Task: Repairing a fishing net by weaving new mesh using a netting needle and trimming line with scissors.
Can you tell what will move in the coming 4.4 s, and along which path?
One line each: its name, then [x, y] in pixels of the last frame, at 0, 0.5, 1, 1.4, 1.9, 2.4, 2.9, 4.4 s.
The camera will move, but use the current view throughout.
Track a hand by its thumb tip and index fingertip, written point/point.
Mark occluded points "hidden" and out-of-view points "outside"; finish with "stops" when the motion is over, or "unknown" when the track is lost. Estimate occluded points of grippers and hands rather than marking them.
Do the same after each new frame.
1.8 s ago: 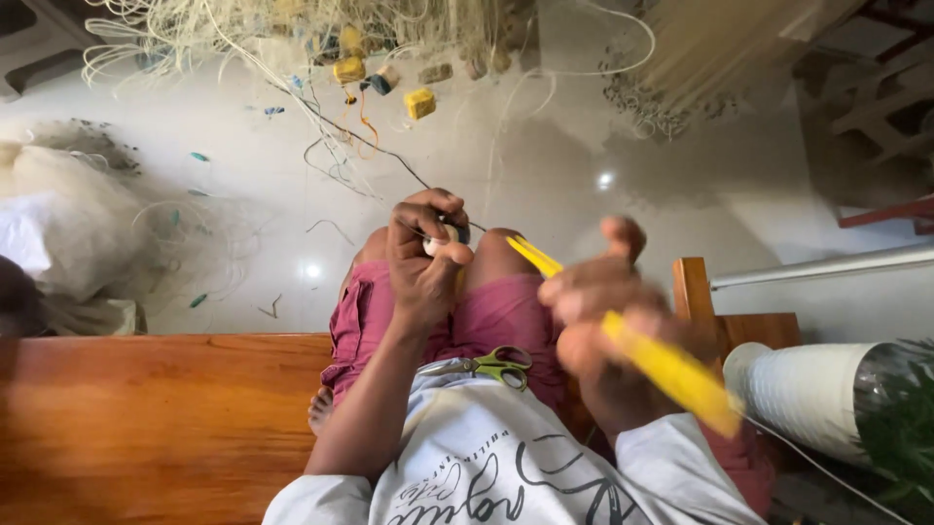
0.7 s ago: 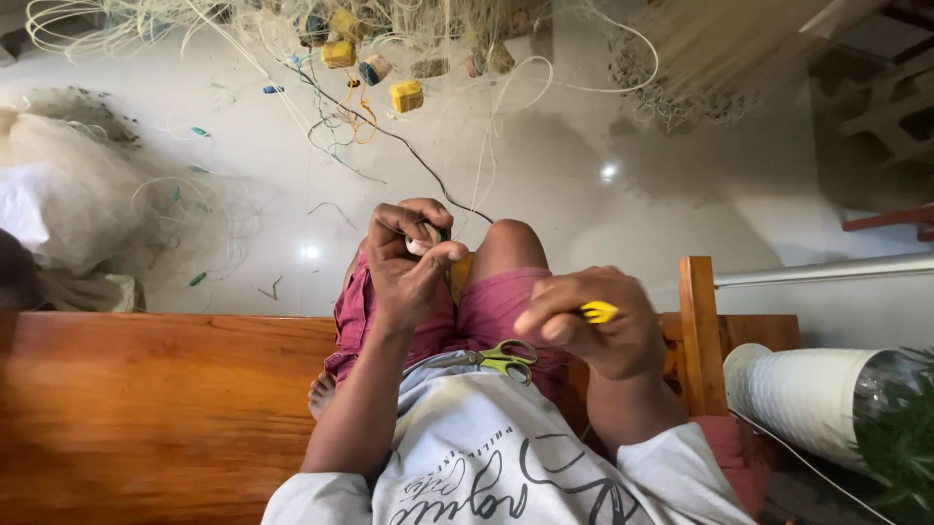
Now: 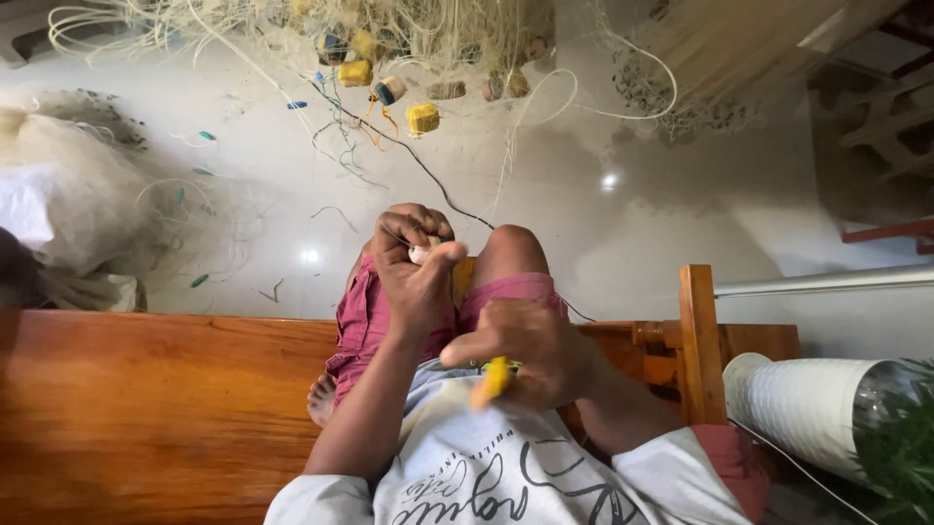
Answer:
yellow netting needle: [498, 376] [505, 219] [475, 231] [581, 352] [547, 345] [572, 316] [517, 196] [733, 359]
white and blue net float on line: [425, 251] [429, 248] [450, 253] [466, 249] [436, 263] [425, 254] [433, 232] [431, 244]
left hand: [461, 242]/[414, 245] [421, 251]/[415, 245] [404, 210]/[438, 235] [431, 245]/[447, 244] [461, 254]/[432, 256] [459, 233]/[422, 243] [424, 222]/[410, 231] [465, 228]/[420, 237]
right hand: [481, 402]/[449, 364] [479, 217]/[481, 209] [473, 245]/[471, 212] [586, 409]/[603, 410] [523, 363]/[504, 355] [517, 311]/[514, 328] [529, 211]/[506, 177] [787, 391]/[797, 365]

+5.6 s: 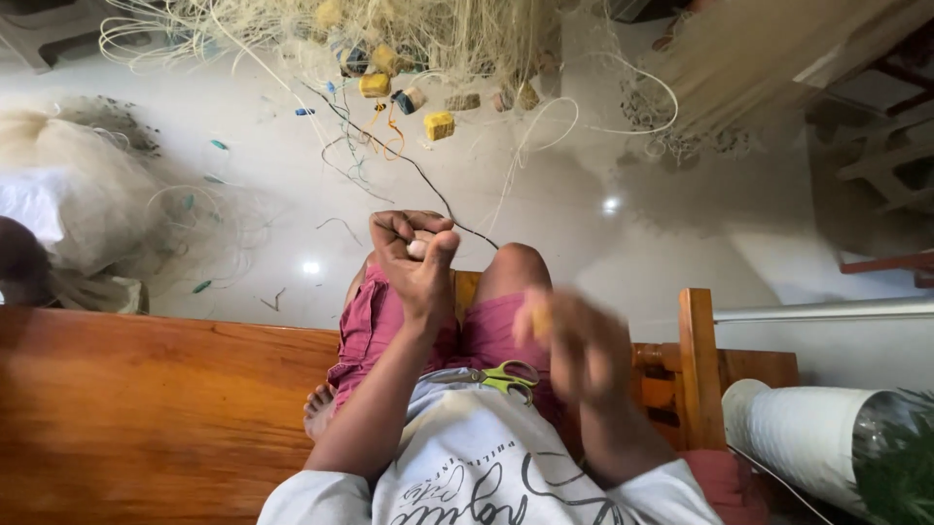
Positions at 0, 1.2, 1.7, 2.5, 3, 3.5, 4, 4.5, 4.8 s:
yellow netting needle: [541, 318] [650, 374] [523, 365] [489, 350] [483, 457] [531, 160] [499, 171] [775, 364] [727, 434]
white and blue net float on line: [419, 248] [435, 249] hidden hidden [437, 248] [437, 222] [460, 228] [463, 234] [465, 238]
left hand: [462, 228]/[410, 233] [450, 222]/[436, 243] [441, 239]/[430, 251] [455, 249]/[463, 237] [464, 237]/[454, 214] [418, 177]/[433, 184] [448, 190]/[457, 194] [486, 224]/[492, 218] [488, 237]/[492, 232]
right hand: [525, 319]/[546, 303] [663, 392]/[677, 378] [515, 376]/[510, 355] [497, 354]/[480, 354] [490, 357]/[469, 353] [523, 164]/[511, 152] [494, 189]/[494, 141] [706, 386]/[779, 369] [649, 443]/[710, 428]

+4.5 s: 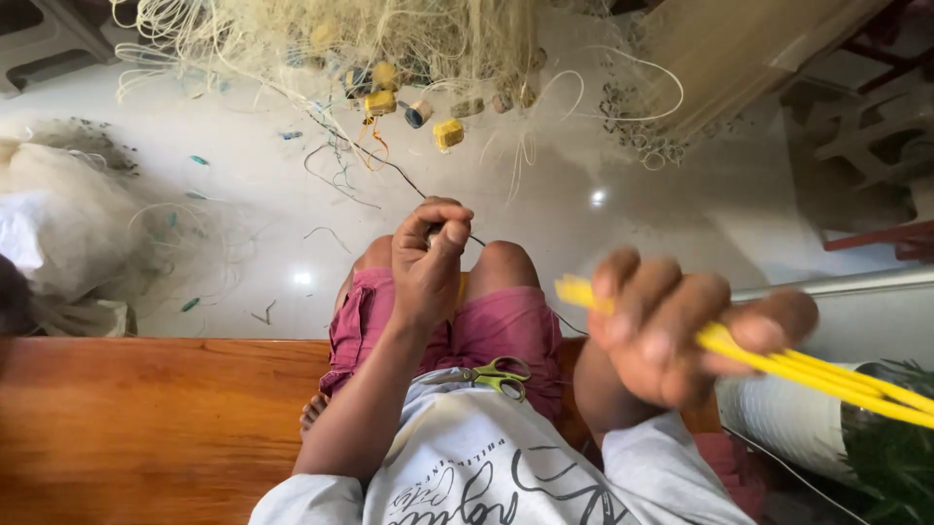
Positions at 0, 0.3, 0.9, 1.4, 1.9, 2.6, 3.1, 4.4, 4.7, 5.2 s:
yellow netting needle: [730, 344] [692, 415] [764, 335] [520, 222] [498, 195] [643, 351] [559, 236] [486, 258] [476, 202] [456, 174]
white and blue net float on line: [437, 236] [439, 240] [444, 248] [398, 247] [398, 250] [419, 260] hidden [397, 267] stops
left hand: [458, 224]/[465, 218] [461, 237]/[465, 232] [429, 238]/[433, 236] [418, 235]/[396, 236] [415, 238]/[400, 240] [448, 249]/[422, 247] [403, 222]/[397, 242] [426, 241]/[398, 251] [425, 247]/[396, 258] [428, 248]/[399, 260]
right hand: [669, 370]/[732, 349] [621, 429]/[675, 411] [797, 396]/[883, 386] [518, 224]/[508, 216] [471, 208]/[467, 201] [623, 386]/[639, 372] [528, 266]/[490, 260] [472, 277]/[486, 271] [443, 226]/[460, 250] [418, 187]/[405, 189]

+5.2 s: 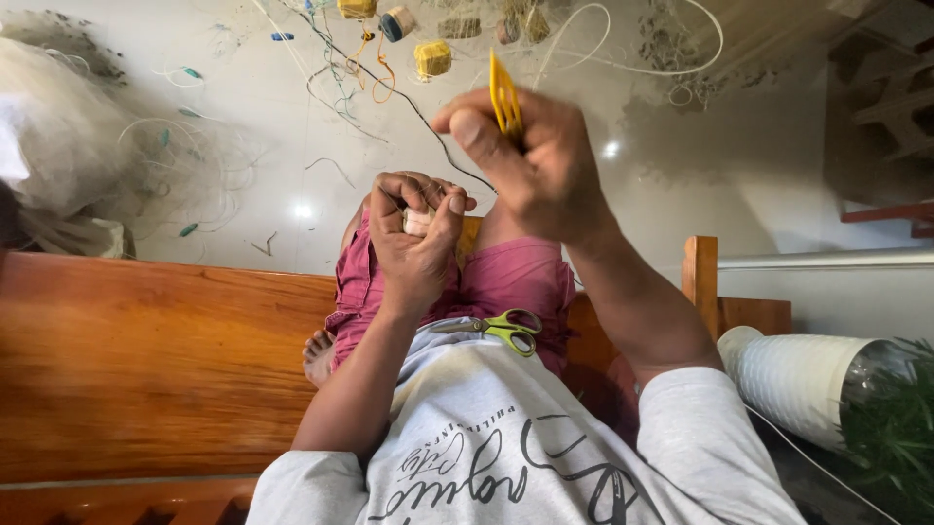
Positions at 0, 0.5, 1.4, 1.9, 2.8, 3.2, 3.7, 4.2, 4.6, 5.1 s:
yellow netting needle: [505, 109] [524, 253] [546, 149] [464, 180] [548, 298] [542, 434] [565, 158] [553, 259] [653, 344] [576, 382]
white and blue net float on line: [419, 222] [413, 199] [427, 196] [456, 206] [427, 193] [441, 192] [443, 205] [447, 200] [451, 196] [462, 197]
left hand: [456, 197]/[422, 207] [437, 182]/[439, 171] [414, 161]/[412, 178] [452, 185]/[447, 194] [470, 166]/[442, 190] [487, 192]/[451, 177] [427, 169]/[434, 191] [471, 168]/[476, 182] [489, 183]/[463, 190] [507, 195]/[471, 182]
right hand: [459, 123]/[439, 124] [500, 254]/[489, 229] [504, 152]/[496, 149] [470, 189]/[465, 160] [547, 321]/[532, 320] [555, 424]/[530, 413] [527, 173]/[516, 159] [543, 257]/[522, 225] [634, 357]/[614, 355] [602, 402]/[547, 379]

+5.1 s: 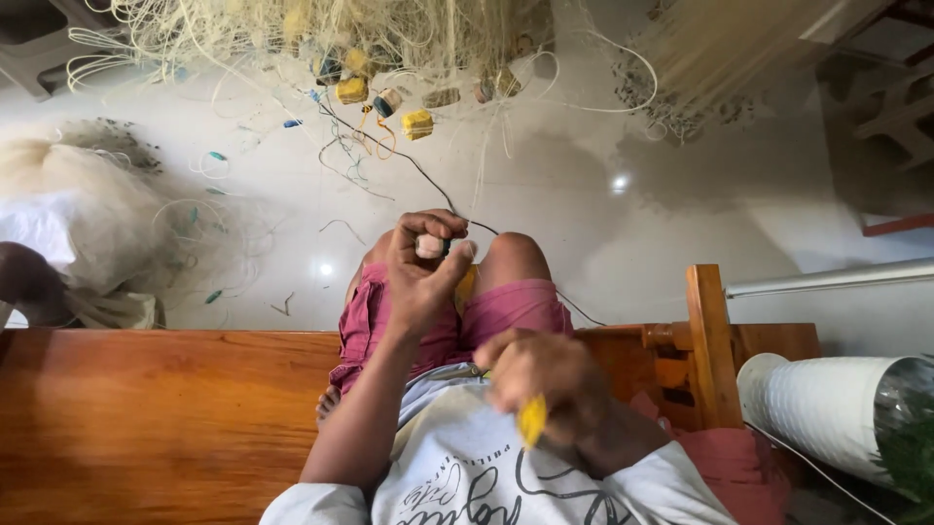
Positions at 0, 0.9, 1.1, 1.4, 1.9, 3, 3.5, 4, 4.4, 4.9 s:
yellow netting needle: [533, 411] [477, 224] [478, 250] [669, 358] [564, 332] [447, 285] [448, 291] [455, 302] [463, 305] [464, 299]
green-handled scissors: [479, 373] [479, 373] [479, 373] [479, 373] [479, 373] [479, 373] [497, 374] [596, 255] [568, 234] [557, 226]
white and blue net float on line: [432, 246] [453, 252] [452, 236] [446, 237] [446, 244] hidden hidden hidden hidden hidden
left hand: [472, 242]/[439, 233] [446, 219]/[447, 236] [469, 217]/[469, 233] [471, 215]/[469, 229] [487, 221]/[460, 239] [387, 221]/[416, 233] [397, 226]/[420, 242] [417, 237]/[434, 254] [429, 238]/[443, 254] [435, 235]/[448, 250]
right hand: [552, 428]/[510, 411] [483, 236]/[482, 197] [486, 249]/[485, 228] [670, 377]/[659, 349] [567, 350]/[554, 335] [589, 320]/[592, 306] [523, 380]/[505, 349] [596, 280]/[606, 238] [606, 236]/[582, 205] [597, 224]/[569, 198]

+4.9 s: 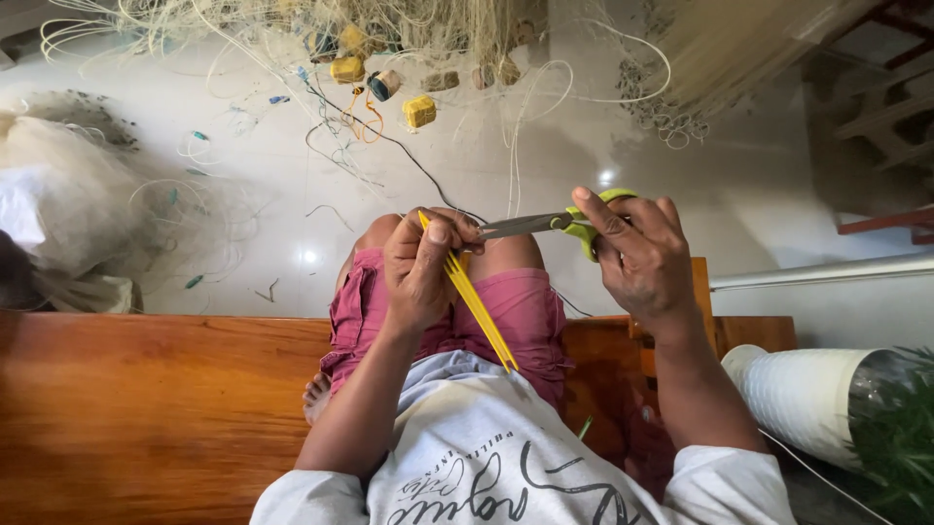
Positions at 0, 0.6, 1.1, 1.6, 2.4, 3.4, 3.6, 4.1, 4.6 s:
yellow netting needle: [467, 292] [469, 290] [466, 287] [455, 255] [506, 233] [549, 267] [659, 223] [585, 207] [603, 224]
green-handled scissors: [563, 220] [552, 219] [560, 215] [470, 351] [486, 352] stops
white and blue net float on line: hidden hidden hidden hidden [455, 213] [430, 240] [441, 234] [506, 227] [533, 205]
left hand: [439, 226]/[450, 242] [445, 229]/[455, 246] [434, 223]/[450, 239] [415, 201]/[435, 212] [434, 202]/[464, 203] [479, 235]/[447, 223] [493, 242]/[466, 212] [517, 230]/[519, 195] [452, 182]/[466, 180]
right hand: [601, 219]/[576, 192] [598, 214]/[569, 190] [595, 221]/[575, 189] [504, 373]/[498, 360] [509, 240]/[504, 219] [538, 274]/[536, 252] [646, 218]/[616, 220] [558, 191]/[531, 170] [588, 196]/[581, 178]

